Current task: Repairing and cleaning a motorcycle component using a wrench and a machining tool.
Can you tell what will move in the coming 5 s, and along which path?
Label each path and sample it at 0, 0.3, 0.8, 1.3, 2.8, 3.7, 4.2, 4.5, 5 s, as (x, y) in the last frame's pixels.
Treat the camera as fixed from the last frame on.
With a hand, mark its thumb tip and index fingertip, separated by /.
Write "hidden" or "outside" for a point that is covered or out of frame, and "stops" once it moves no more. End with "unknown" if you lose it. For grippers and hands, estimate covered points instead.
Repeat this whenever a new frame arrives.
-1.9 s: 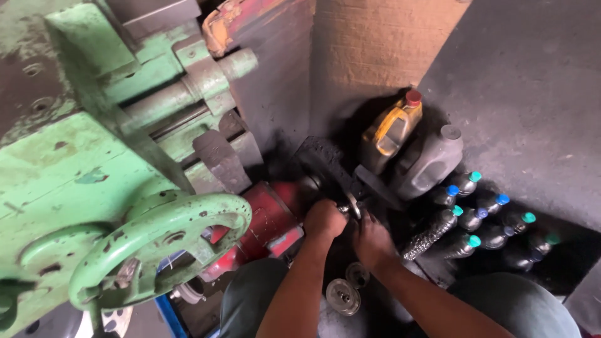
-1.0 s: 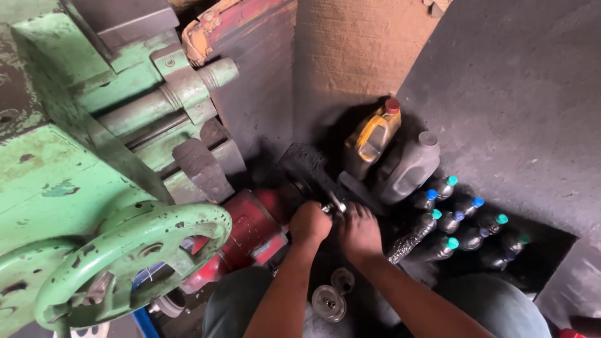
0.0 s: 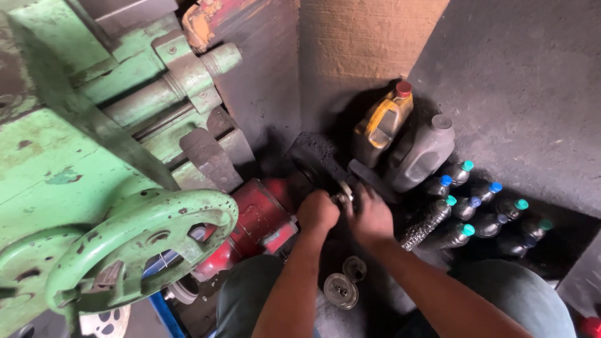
metal shaft with gear disc: (345, 195) (342, 192) (350, 197) (350, 188) (355, 204) (356, 188) (347, 170) (364, 182) (359, 199)
left hand: (329, 200)/(326, 202) (338, 203)/(330, 202) (337, 205)/(332, 202) (343, 204)/(336, 201) (332, 210)/(333, 214) (333, 197)/(332, 197) (335, 187)/(338, 195) (338, 191)/(341, 200) (338, 211)/(339, 215)
right hand: (344, 199)/(356, 189) (346, 204)/(356, 191) (349, 207)/(352, 192) (352, 188)/(359, 179) (349, 210)/(362, 206) (349, 200)/(362, 193) (358, 179)/(359, 170) (362, 202)/(369, 190) (356, 210)/(362, 207)

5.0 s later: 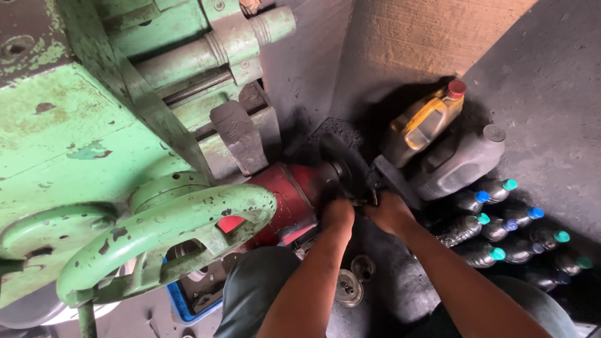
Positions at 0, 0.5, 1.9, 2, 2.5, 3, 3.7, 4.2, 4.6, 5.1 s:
metal shaft with gear disc: (370, 197) (370, 201) (365, 161) (365, 168) (379, 188) (371, 201) (377, 192) (373, 171) (376, 191) (373, 187)
left hand: (344, 205)/(344, 209) (343, 204)/(341, 207) (347, 183)/(349, 195) (344, 179)/(350, 184) (351, 200)/(353, 207) (343, 214)/(342, 212) (352, 198)/(350, 202) (369, 185)/(358, 188) (348, 193)/(350, 203) (341, 196)/(338, 196)
right hand: (367, 209)/(373, 206) (365, 211)/(375, 207) (389, 182)/(386, 172) (374, 187)/(380, 164) (378, 201)/(390, 189) (366, 209)/(383, 206) (375, 205)/(388, 199) (393, 182)/(392, 168) (368, 204)/(377, 198) (366, 203)/(380, 194)

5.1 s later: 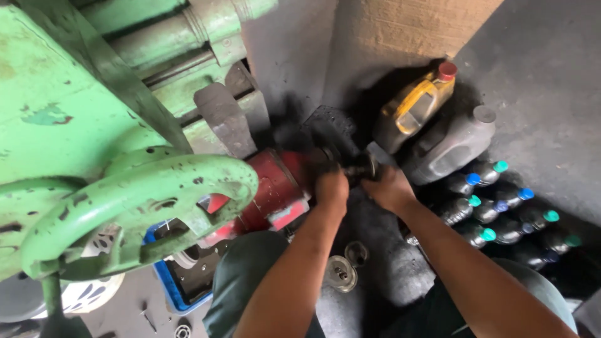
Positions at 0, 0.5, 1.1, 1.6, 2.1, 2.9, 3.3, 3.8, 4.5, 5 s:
metal shaft with gear disc: (370, 169) (366, 157) (373, 185) (370, 180) (363, 168) (365, 174) (374, 178) (370, 179) (370, 173) (374, 173)
left hand: (338, 179)/(335, 180) (351, 169)/(350, 171) (351, 187)/(348, 191) (343, 182)/(340, 189) (349, 179)/(345, 183) (347, 179)/(345, 182) (345, 183)/(343, 186) (345, 179)/(344, 182) (357, 176)/(353, 183) (348, 173)/(345, 172)
right hand: (363, 184)/(378, 176) (368, 179)/(371, 162) (377, 196)/(373, 186) (365, 191)/(378, 187) (357, 190)/(361, 174) (363, 194)/(367, 187) (365, 193)/(368, 191) (364, 191)/(371, 177) (374, 190)/(374, 180) (365, 188)/(367, 185)

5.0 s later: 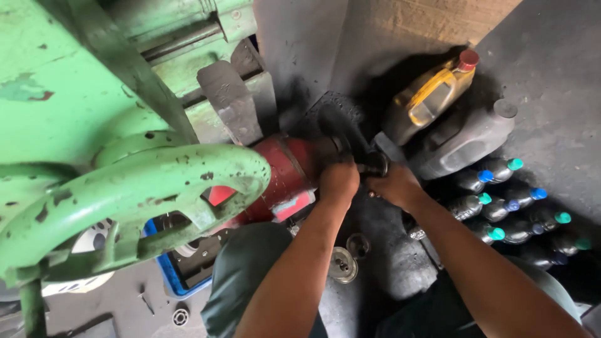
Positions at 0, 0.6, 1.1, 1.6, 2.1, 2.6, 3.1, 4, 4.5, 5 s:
metal shaft with gear disc: (377, 167) (384, 178) (375, 176) (376, 180) (369, 165) (377, 172) (374, 172) (368, 169) (370, 168) (367, 174)
left hand: (350, 167)/(347, 165) (361, 180)/(359, 186) (377, 186)/(365, 201) (352, 188)/(350, 188) (352, 171)/(350, 173) (351, 173)/(349, 172) (347, 173)/(346, 176) (344, 164)/(345, 175) (354, 172)/(348, 183) (340, 179)/(339, 184)
right hand: (369, 183)/(370, 179) (379, 194)/(381, 191) (383, 191)/(382, 182) (372, 193)/(374, 183) (370, 184)/(368, 176) (371, 188)/(376, 188) (370, 189)/(377, 181) (358, 186)/(359, 186) (373, 187)/(370, 181) (359, 190)/(364, 189)

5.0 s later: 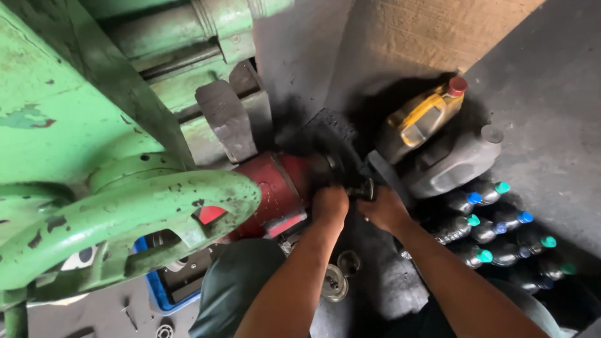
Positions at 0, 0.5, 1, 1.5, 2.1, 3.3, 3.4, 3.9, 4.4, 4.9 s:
metal shaft with gear disc: (366, 191) (375, 179) (371, 187) (372, 180) (371, 171) (382, 156) (423, 160) (409, 207) (389, 263) (411, 248)
left hand: (339, 195)/(338, 199) (364, 184)/(357, 199) (347, 190)/(346, 193) (358, 174)/(352, 186) (351, 167)/(347, 166) (383, 166)/(381, 170) (392, 187)/(394, 187) (345, 153)/(348, 166) (351, 243)/(348, 244) (355, 255)/(351, 255)
right hand: (359, 205)/(364, 204) (379, 190)/(381, 175) (366, 204)/(369, 213) (375, 194)/(376, 189) (372, 187)/(376, 182) (386, 172)/(385, 161) (408, 152)/(401, 154) (392, 184)/(388, 167) (397, 189)/(389, 184) (393, 176)/(383, 168)

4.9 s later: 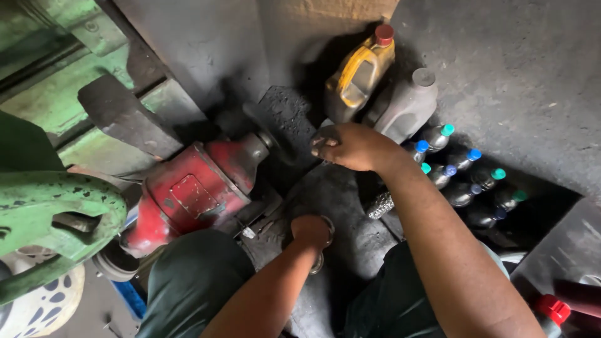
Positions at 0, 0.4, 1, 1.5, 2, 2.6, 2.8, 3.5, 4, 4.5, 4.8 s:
metal shaft with gear disc: (325, 229) (338, 230) (345, 223) (344, 226) (331, 222) (331, 222) (331, 222) (326, 226) (327, 237) (274, 265) (236, 284)
round silver metal cover: (316, 263) (316, 263) (316, 263) (316, 263) (316, 263) (316, 263) (316, 263) (320, 255) (319, 262) (251, 261) (205, 294)
small dark metal cup housing: (324, 233) (324, 233) (324, 233) (324, 233) (324, 233) (324, 233) (324, 233) (330, 236) (333, 237) (295, 250) (268, 258)
left hand: (324, 231)/(322, 230) (327, 227)/(321, 224) (332, 225)/(328, 226) (329, 229)/(325, 228) (295, 227)/(292, 231) (274, 223)/(272, 226) (301, 230)/(293, 233) (321, 266)/(318, 265) (315, 276)/(314, 279) (244, 268)/(245, 268) (195, 309)/(198, 308)
right hand: (321, 154)/(316, 146) (316, 155)/(313, 145) (314, 162)/(309, 151) (307, 163)/(303, 152) (307, 176)/(317, 180) (309, 179)/(308, 179) (311, 200)/(316, 200) (321, 215)/(321, 210) (324, 235)/(326, 232) (285, 260)/(289, 256) (252, 268)/(264, 267)

